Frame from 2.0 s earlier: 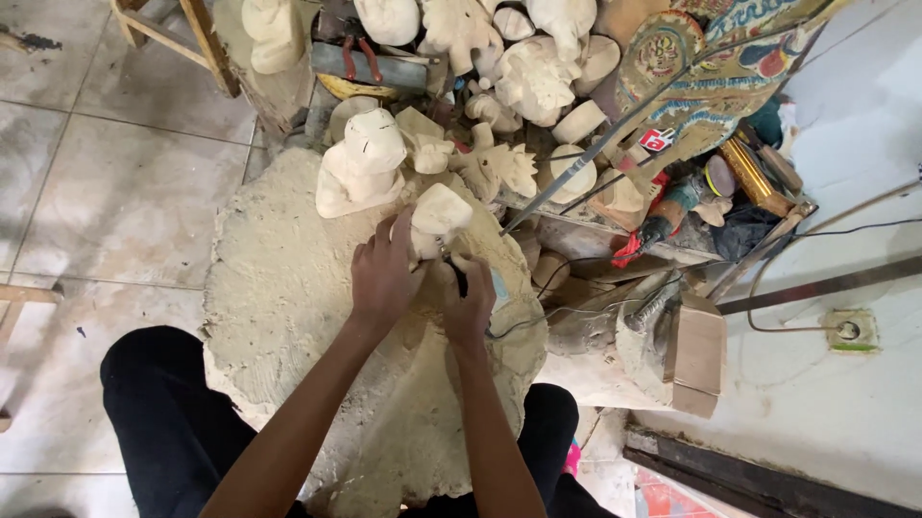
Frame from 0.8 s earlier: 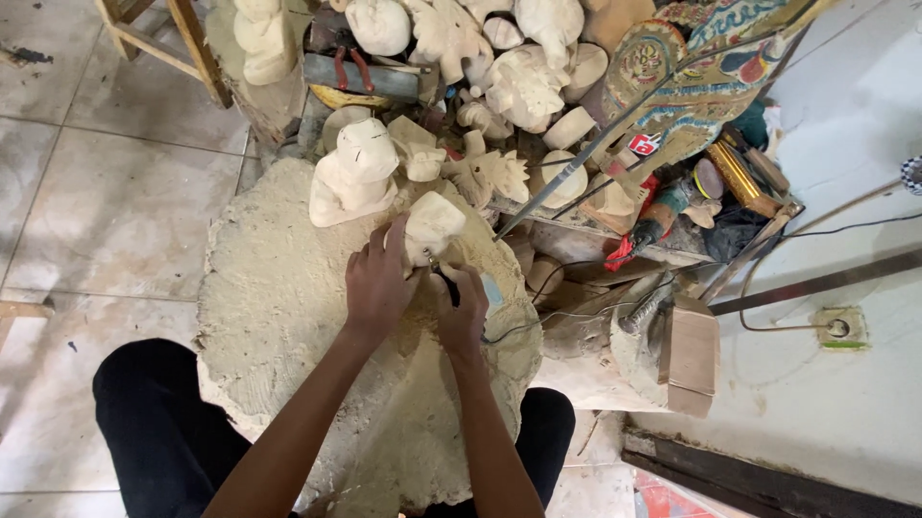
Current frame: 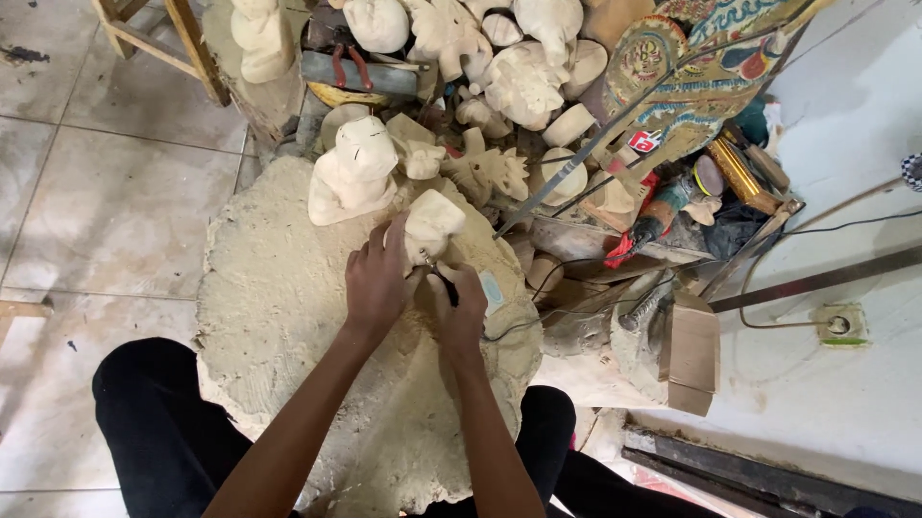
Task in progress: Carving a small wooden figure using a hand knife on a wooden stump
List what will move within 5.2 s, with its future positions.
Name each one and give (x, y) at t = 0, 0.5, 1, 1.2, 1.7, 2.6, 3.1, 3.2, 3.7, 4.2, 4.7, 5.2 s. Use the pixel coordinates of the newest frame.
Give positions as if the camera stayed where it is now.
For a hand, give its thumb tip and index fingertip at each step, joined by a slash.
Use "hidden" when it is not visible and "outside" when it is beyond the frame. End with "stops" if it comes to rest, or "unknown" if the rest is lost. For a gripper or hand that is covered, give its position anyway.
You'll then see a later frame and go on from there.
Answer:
black corded rotary carving tool: (449, 289) (448, 289) (455, 281) (456, 279) (457, 280) (455, 280) (454, 282) (457, 282) (453, 285) (465, 273) (448, 287) (460, 279)
right hand: (432, 272)/(438, 262) (430, 273)/(436, 265) (442, 265)/(445, 264) (441, 265)/(447, 264) (440, 265)/(447, 263) (439, 268)/(448, 265) (437, 269)/(445, 263) (443, 265)/(449, 259) (433, 272)/(441, 263) (447, 261)/(456, 258) (430, 275)/(435, 265) (446, 263)/(451, 255)

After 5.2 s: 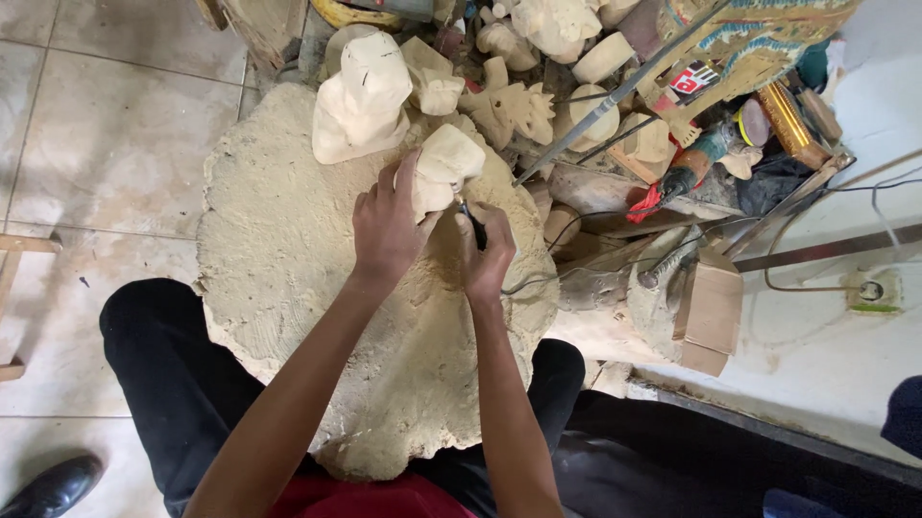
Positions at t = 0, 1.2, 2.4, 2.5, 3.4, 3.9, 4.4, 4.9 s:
black corded rotary carving tool: (477, 229) (471, 233) (469, 233) (458, 238) (475, 228) (470, 232) (466, 234) (473, 230)
right hand: (462, 211)/(468, 203) (452, 218)/(456, 210) (446, 219)/(454, 215) (436, 224)/(442, 218) (463, 211)/(469, 204) (453, 216)/(460, 206) (453, 216)/(458, 203) (458, 215)/(467, 207)

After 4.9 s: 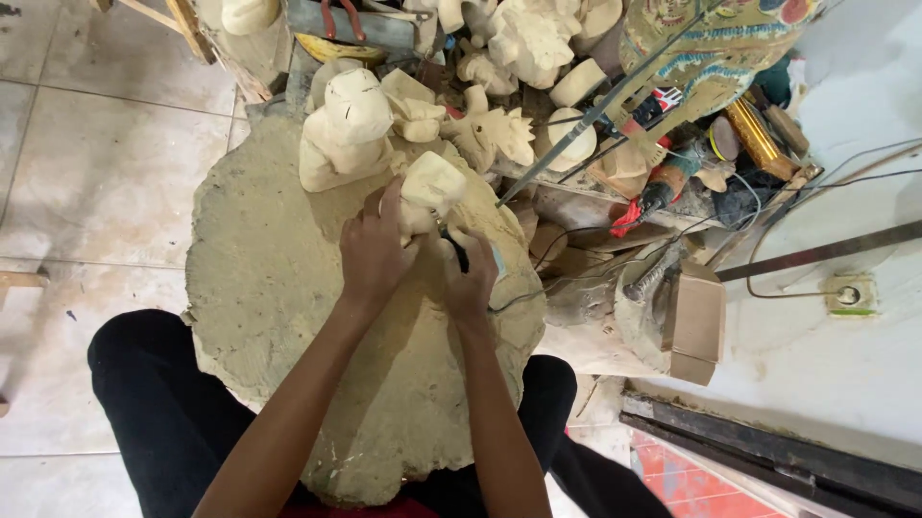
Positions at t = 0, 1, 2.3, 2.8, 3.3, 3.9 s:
small pale wooden figure: (426, 196) (429, 209) (429, 221) stops
black corded rotary carving tool: (458, 252) (487, 251) (487, 255) (475, 256) stops
left hand: (422, 237)/(400, 176) (418, 249)/(409, 185) (429, 259)/(419, 189) stops
right hand: (443, 238)/(452, 230) (480, 233)/(487, 229) (477, 238)/(485, 230) (462, 240)/(469, 230) stops

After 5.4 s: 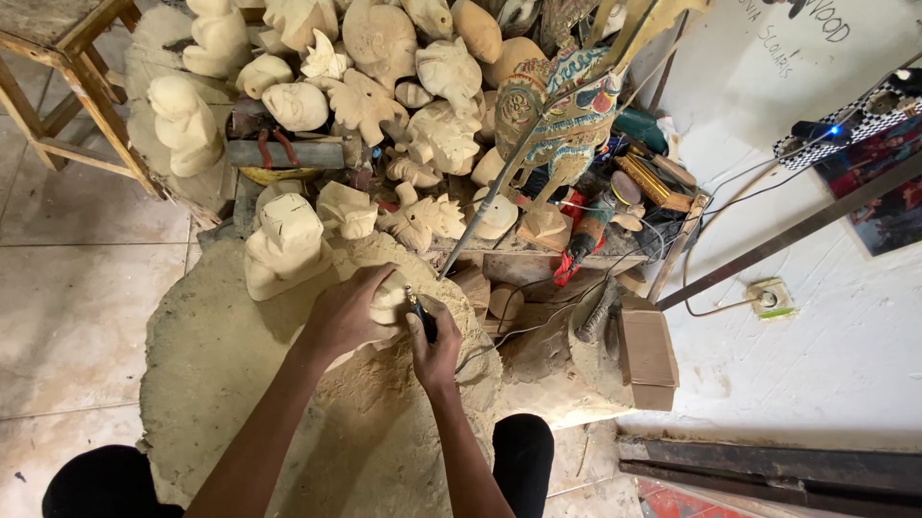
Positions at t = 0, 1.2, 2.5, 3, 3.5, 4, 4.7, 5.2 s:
black corded rotary carving tool: (426, 321) (418, 321) (420, 319) (420, 322) (423, 324) (418, 327) (404, 332) (413, 328)
left hand: (402, 332)/(400, 266) (391, 325)/(386, 264) (391, 326)/(383, 265) (389, 326)/(382, 265) (394, 321)/(378, 267) (387, 328)/(374, 275) stops
right hand: (411, 316)/(416, 305) (406, 314)/(411, 304) (408, 310)/(414, 298) (409, 313)/(414, 302) (414, 313)/(417, 301) (403, 317)/(406, 306) (393, 323)/(394, 312) (400, 318)/(403, 308)

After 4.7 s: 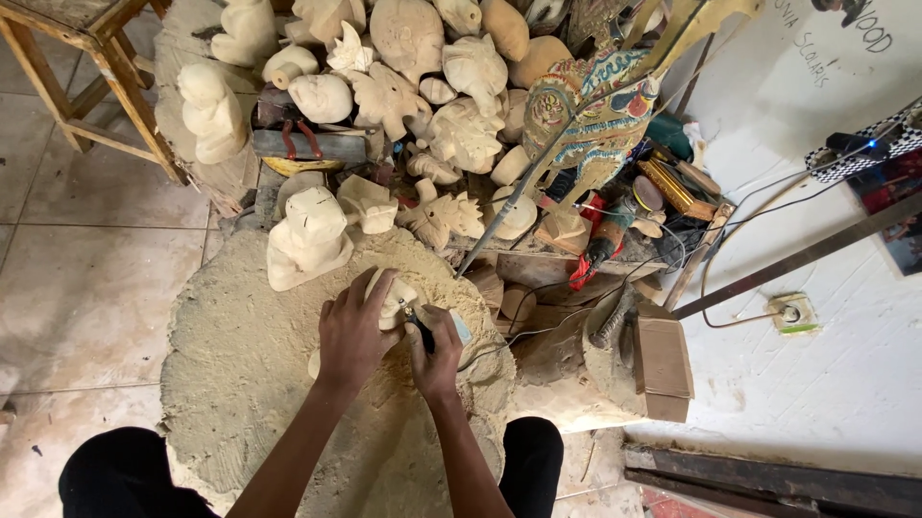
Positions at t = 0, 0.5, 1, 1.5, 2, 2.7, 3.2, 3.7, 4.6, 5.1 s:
small pale wooden figure: (389, 307) (387, 307) (382, 304) (370, 324) (369, 323) (375, 319) (378, 320) (379, 320) (377, 318) (371, 319)
right hand: (411, 321)/(414, 310) (419, 317)/(422, 306) (415, 315)/(418, 304) (427, 313)/(428, 301) (417, 315)/(418, 306) (421, 307)/(417, 306) (424, 304)/(419, 305) (417, 314)/(413, 312) (418, 312)/(412, 311) (407, 321)/(404, 320)

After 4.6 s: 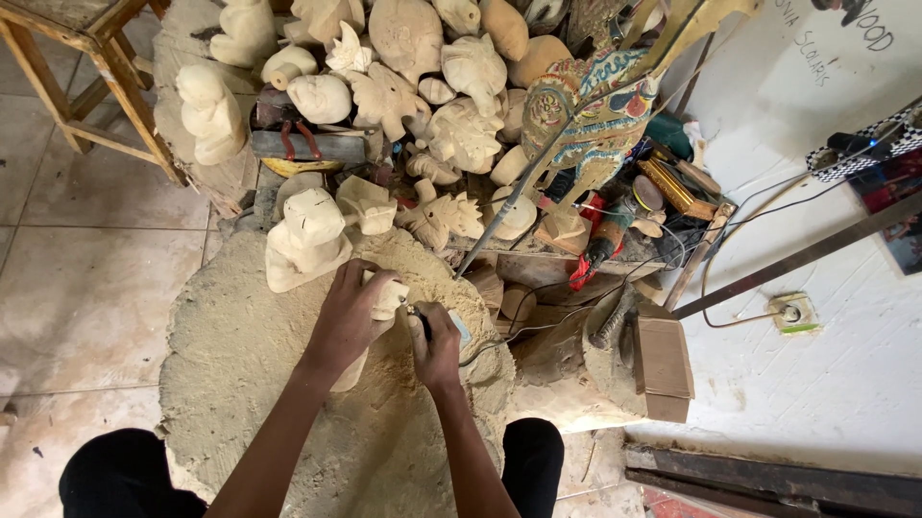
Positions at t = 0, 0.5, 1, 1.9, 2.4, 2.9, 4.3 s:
left hand: (388, 315)/(397, 280) (390, 330)/(385, 273) (389, 323)/(391, 274) (389, 315)/(392, 266) (388, 315)/(391, 266) (383, 320)/(384, 266) (392, 317)/(393, 263)

